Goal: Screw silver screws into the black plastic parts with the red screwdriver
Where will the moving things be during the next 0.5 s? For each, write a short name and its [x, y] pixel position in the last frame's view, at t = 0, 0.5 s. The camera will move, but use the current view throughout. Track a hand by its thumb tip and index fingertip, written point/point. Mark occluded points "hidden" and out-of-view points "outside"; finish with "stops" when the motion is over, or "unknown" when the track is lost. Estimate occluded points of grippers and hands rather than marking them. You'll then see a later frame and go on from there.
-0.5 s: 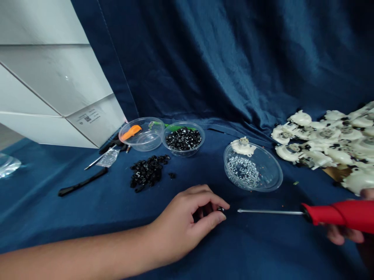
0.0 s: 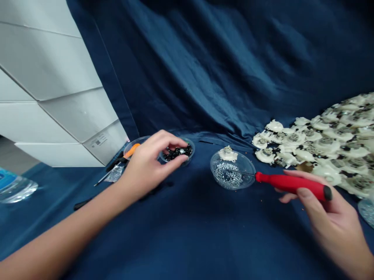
red screwdriver: [280, 182] [293, 180]
left hand: [187, 159]/[187, 151] [177, 188]/[177, 187]
right hand: [294, 189]/[287, 174] [315, 192]/[305, 171]

